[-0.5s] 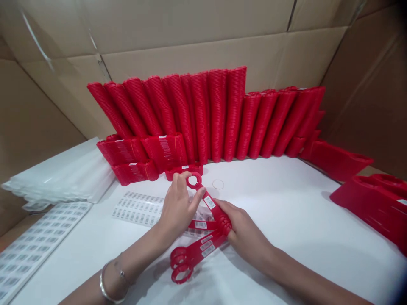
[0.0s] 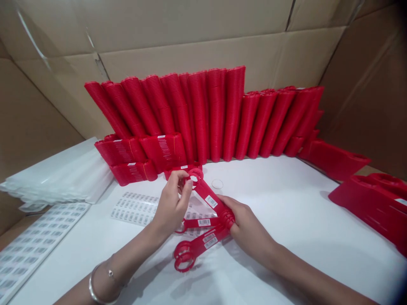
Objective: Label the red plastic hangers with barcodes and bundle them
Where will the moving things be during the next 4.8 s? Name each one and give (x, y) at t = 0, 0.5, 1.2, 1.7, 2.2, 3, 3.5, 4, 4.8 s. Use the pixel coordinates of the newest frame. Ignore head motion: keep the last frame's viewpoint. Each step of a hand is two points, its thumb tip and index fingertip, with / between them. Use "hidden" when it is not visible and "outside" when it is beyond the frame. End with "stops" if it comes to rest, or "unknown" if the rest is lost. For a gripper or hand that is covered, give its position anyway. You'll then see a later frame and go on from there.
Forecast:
bunch of red plastic hangers: (207, 226) (207, 227) (205, 229) (207, 231) (207, 233) (203, 233) (207, 218) (200, 232) (203, 230)
left hand: (191, 181)/(191, 178) (196, 198)/(188, 212) (190, 206)/(189, 210) (210, 202)/(209, 207) (210, 202)/(208, 206) (195, 186)/(191, 180) (181, 195)/(193, 183) (181, 202)/(187, 201) (210, 206)/(206, 213)
right hand: (227, 219)/(207, 197) (227, 217)/(207, 193) (228, 225)/(206, 205) (226, 223)/(207, 205) (224, 224)/(206, 207) (220, 227)/(200, 210) (230, 218)/(210, 192) (221, 229)/(199, 207) (224, 224)/(206, 205)

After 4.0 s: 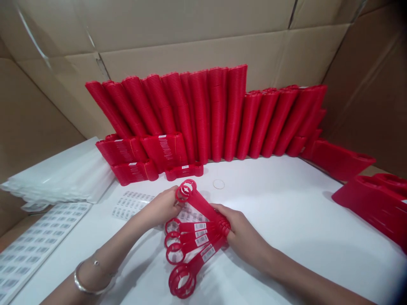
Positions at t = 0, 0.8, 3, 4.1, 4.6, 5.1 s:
left hand: (182, 202)/(188, 201) (212, 206)/(208, 214) (179, 204)/(184, 204) (208, 201)/(207, 208) (207, 201)/(202, 201) (206, 203)/(204, 208)

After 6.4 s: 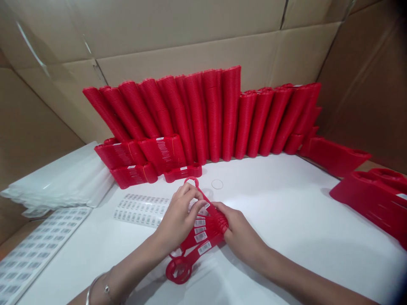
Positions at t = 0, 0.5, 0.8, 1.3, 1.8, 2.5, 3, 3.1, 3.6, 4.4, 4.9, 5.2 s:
bunch of red plastic hangers: (203, 232) (203, 233) (203, 233) (204, 234) (201, 238) (200, 233) (206, 217) (205, 217) (203, 220) (199, 235) stops
left hand: (203, 199)/(204, 206) (205, 201)/(205, 207) (205, 201)/(206, 206) (211, 209)/(205, 204) (206, 204)/(201, 204) (190, 187)/(190, 178) (188, 192)/(190, 193) (190, 193)/(190, 198) (188, 189)/(184, 186) (172, 203)/(173, 205) (203, 204)/(203, 210) (204, 202)/(203, 208)
right hand: (220, 225)/(203, 207) (220, 226)/(202, 209) (221, 227)/(202, 208) (223, 230)/(201, 209) (221, 232)/(199, 214) (217, 226)/(198, 204) (226, 213)/(212, 187) (226, 214)/(211, 189) (225, 216)/(209, 190) (220, 229)/(198, 209) (226, 232)/(199, 212) (220, 228)/(199, 215)

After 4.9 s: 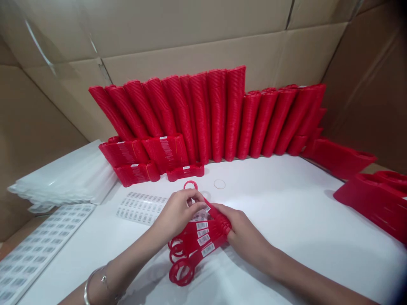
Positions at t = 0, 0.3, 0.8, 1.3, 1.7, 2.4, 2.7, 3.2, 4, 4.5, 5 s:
bunch of red plastic hangers: (203, 233) (204, 234) (205, 234) (201, 237) (201, 228) (196, 241) (195, 237) (198, 245) (196, 250) (199, 234) (192, 248)
left hand: (207, 203)/(206, 209) (207, 201)/(206, 207) (208, 202)/(204, 201) (192, 187)/(192, 185) (175, 200)/(179, 199) (168, 204)/(172, 207) (180, 202)/(180, 206) (199, 210)/(201, 214) (193, 203)/(186, 187) (172, 202)/(180, 202) (165, 203)/(172, 204)
right hand: (228, 231)/(202, 211) (223, 227)/(202, 214) (224, 226)/(204, 214) (217, 229)/(199, 206) (221, 222)/(204, 201) (221, 234)/(196, 212) (222, 234)/(197, 211) (220, 236)/(197, 213) (217, 238)/(193, 215) (220, 224)/(202, 201) (216, 237)/(192, 218)

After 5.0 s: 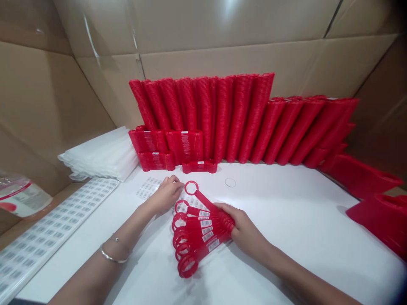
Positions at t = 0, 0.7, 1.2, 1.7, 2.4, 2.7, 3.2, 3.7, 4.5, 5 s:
bunch of red plastic hangers: (204, 228) (207, 227) (207, 230) (206, 230) (207, 244) (205, 251) (205, 249) (205, 247) (204, 243) (204, 235)
left hand: (181, 189)/(186, 191) (208, 198)/(208, 204) (209, 198)/(208, 202) (197, 196)/(198, 198) (192, 240)/(200, 221) (178, 244)/(193, 234) (184, 249)/(195, 243) (186, 246)/(188, 250) (183, 260)/(189, 240) (183, 243)/(186, 221)
right hand: (226, 224)/(206, 204) (227, 223)/(208, 203) (224, 224)/(208, 204) (224, 221)/(208, 206) (221, 229)/(211, 220) (224, 233)/(212, 226) (225, 233)/(213, 225) (224, 232)/(213, 226) (230, 231)/(214, 226) (233, 236)/(219, 227)

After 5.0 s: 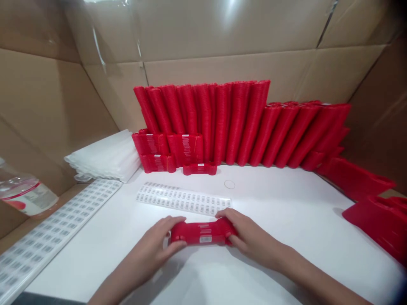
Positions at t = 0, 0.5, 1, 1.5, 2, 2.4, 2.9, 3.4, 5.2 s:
bunch of red plastic hangers: (203, 233) (199, 165) (199, 165) (197, 165) (195, 164) (196, 165) (196, 164) (197, 165) (194, 159)
thin rubber band: (230, 184) (230, 184) (230, 184) (230, 184) (226, 182) (227, 180) (215, 157) (212, 165) hidden
left hand: (183, 240)/(186, 220) (187, 149)/(188, 154) (188, 152)/(189, 155) (187, 152)/(186, 156) (185, 153)/(185, 155) (188, 154)/(186, 155) (188, 154)/(187, 156) (188, 154)/(187, 156) (189, 141)/(191, 141)
right hand: (231, 234)/(217, 226) (209, 155)/(211, 157) (207, 159)/(210, 160) (201, 156)/(200, 158) (225, 179)/(227, 179) (223, 178)/(225, 178) (210, 161)/(217, 154) (206, 168)/(213, 160) (308, 73)/(325, 67)

